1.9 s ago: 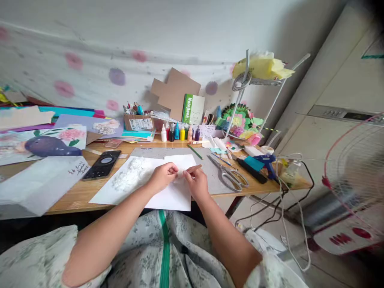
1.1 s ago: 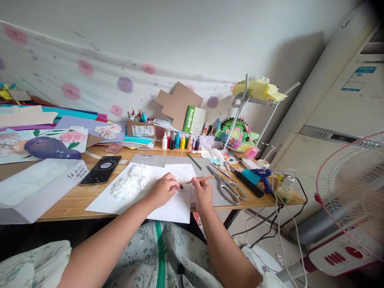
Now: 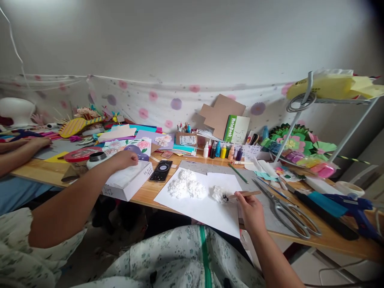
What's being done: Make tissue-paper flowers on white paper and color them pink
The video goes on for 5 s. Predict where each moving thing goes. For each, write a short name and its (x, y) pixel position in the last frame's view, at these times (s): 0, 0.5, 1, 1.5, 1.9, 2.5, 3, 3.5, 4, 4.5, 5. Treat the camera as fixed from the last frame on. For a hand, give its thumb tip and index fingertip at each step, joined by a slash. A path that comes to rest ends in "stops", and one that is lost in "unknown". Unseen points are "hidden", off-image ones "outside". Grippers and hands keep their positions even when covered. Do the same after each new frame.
thin wooden stick: (246, 194) (246, 193) (242, 193) (248, 194) (242, 191) (245, 192) (248, 195) (246, 195) (248, 196) (249, 194) (254, 195)
small white tissue piece: hidden (218, 186) (226, 190) (225, 194) (229, 193) (227, 193) hidden hidden hidden hidden hidden
white tissue paper square: hidden hidden hidden hidden hidden hidden hidden hidden (132, 167) (207, 182) (223, 193)
left hand: (143, 162)/(138, 163) (222, 185)/(218, 184) (230, 189)/(225, 187) (231, 192)/(227, 192) (229, 192)/(227, 194) (224, 194)/(226, 196) (169, 162)/(172, 161) (146, 172)/(147, 170) (138, 162)/(135, 163) (211, 177)/(206, 178) (226, 185)/(221, 187)
right hand: (236, 192)/(236, 195) (239, 191)/(236, 194) (236, 193)/(234, 196) (244, 190)/(240, 193) (235, 191)/(234, 194) (239, 189)/(235, 193) (238, 192)/(236, 197) (237, 193)/(237, 195) (238, 193)/(238, 195) (243, 190)/(240, 194) (248, 192)/(244, 194)

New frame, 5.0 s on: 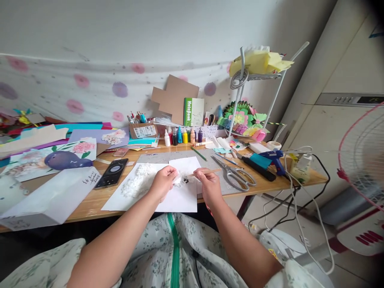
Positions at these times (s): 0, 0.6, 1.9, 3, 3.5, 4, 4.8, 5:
thin wooden stick: (203, 173) (196, 170) (195, 169) (201, 173) (198, 174) (198, 175) (201, 170) (198, 170)
white tissue paper square: (178, 179) (177, 182) (181, 184) (178, 187) (183, 187) (180, 186) (180, 188) (178, 190)
left hand: (179, 171)/(176, 174) (178, 175)/(174, 181) (171, 191)/(182, 180) (178, 182)/(176, 184) (180, 182)/(181, 183) (179, 185)/(178, 179) (176, 187)/(177, 185) (174, 189)/(177, 188)
right hand: (197, 171)/(195, 174) (188, 169)/(185, 169) (189, 169)/(188, 173) (194, 173)/(191, 177) (189, 176)/(186, 177) (192, 176)/(190, 180) (194, 171)/(193, 175) (191, 172)/(190, 177)

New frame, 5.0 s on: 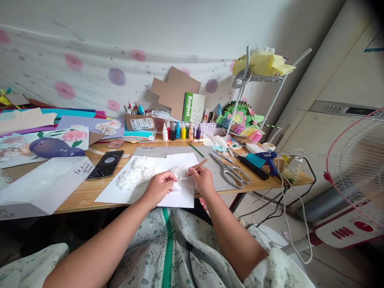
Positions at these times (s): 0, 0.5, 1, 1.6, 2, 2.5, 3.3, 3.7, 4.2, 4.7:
thin wooden stick: (197, 166) (191, 171) (200, 168) (197, 170) (195, 170) (201, 169) (213, 166) (209, 167) (195, 170) (194, 170)
white tissue paper square: (176, 185) (177, 185) (178, 186) (181, 183) (180, 184) (183, 180) (197, 171) (193, 174) (184, 178) (180, 180)
left hand: (173, 183)/(176, 182) (173, 184)/(176, 184) (174, 185)/(181, 180) (173, 185)/(183, 178) (175, 182)/(182, 176) (180, 181)/(180, 180) (179, 186)/(184, 180) (183, 181)/(186, 183) (177, 182)/(181, 183) (178, 181)/(181, 183)
right hand: (190, 168)/(189, 172) (186, 172)/(186, 177) (194, 168)/(192, 173) (191, 170)/(190, 175) (188, 173)/(189, 177) (192, 171)/(190, 174) (209, 163)/(208, 166) (203, 165)/(200, 168) (189, 172)/(189, 175) (189, 170)/(189, 174)

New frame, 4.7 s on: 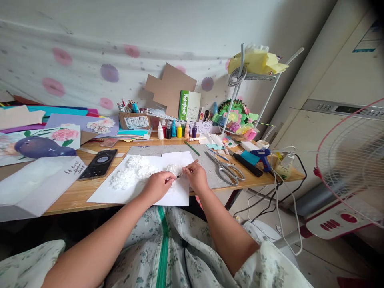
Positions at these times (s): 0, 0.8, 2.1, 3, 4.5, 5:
white tissue paper square: (175, 178) (172, 176) (174, 173) (176, 171) (180, 172) (177, 179)
left hand: (173, 179)/(176, 181) (172, 177)/(170, 174) (176, 171)/(174, 175) (175, 167)/(173, 176) (174, 180)/(177, 176) (173, 181)/(175, 181)
right hand: (184, 168)/(184, 172) (182, 171)/(182, 175) (186, 166)/(185, 171) (182, 169)/(179, 172) (188, 160)/(184, 164) (186, 164)/(184, 168)

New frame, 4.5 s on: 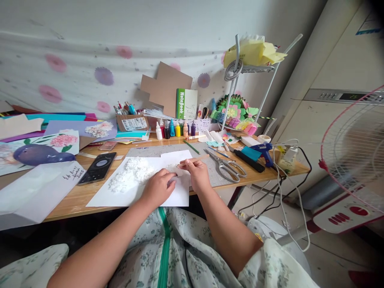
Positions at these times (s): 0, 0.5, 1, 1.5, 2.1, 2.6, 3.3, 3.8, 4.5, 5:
thin wooden stick: (189, 163) (192, 163) (179, 171) (195, 165) (197, 167) (189, 176) (182, 186) (185, 187) (188, 179) (188, 180)
left hand: (173, 181)/(176, 176) (173, 181)/(175, 182) (172, 182)/(177, 179) (171, 184)/(177, 186) (179, 180)/(177, 183) (174, 181)/(176, 182) (172, 180)/(174, 179) (169, 185)/(174, 172) (170, 187)/(176, 178) (171, 186)/(176, 174)
right hand: (185, 159)/(182, 164) (184, 164)/(182, 168) (176, 172)/(177, 176) (189, 164)/(188, 169) (190, 167)/(190, 173) (186, 176)/(183, 179) (179, 183)/(174, 182) (185, 187)/(180, 186) (189, 181)/(184, 180) (190, 181)/(186, 181)

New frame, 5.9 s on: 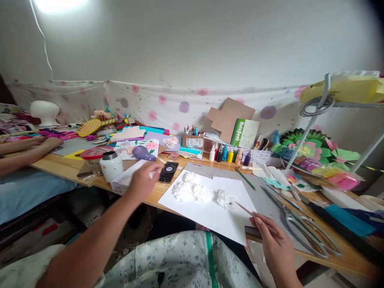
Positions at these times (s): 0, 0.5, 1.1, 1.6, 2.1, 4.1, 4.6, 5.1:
thin wooden stick: (253, 215) (254, 215) (255, 215) (253, 211) (254, 212) (230, 196) (246, 195) (250, 201)
white tissue paper square: hidden hidden hidden (163, 168) (225, 199) (215, 196) (235, 196) (232, 196)
left hand: (158, 170)/(163, 168) (141, 174)/(146, 173) (142, 176)/(143, 177) (169, 167)/(165, 165) (232, 200)/(225, 200) unknown
right hand: (256, 218)/(253, 215) (256, 216)/(255, 215) (257, 217)/(255, 215) (257, 215)/(255, 214) (265, 216)/(260, 214) (232, 191)/(234, 197) (249, 191)/(251, 195) (262, 201)/(258, 205)

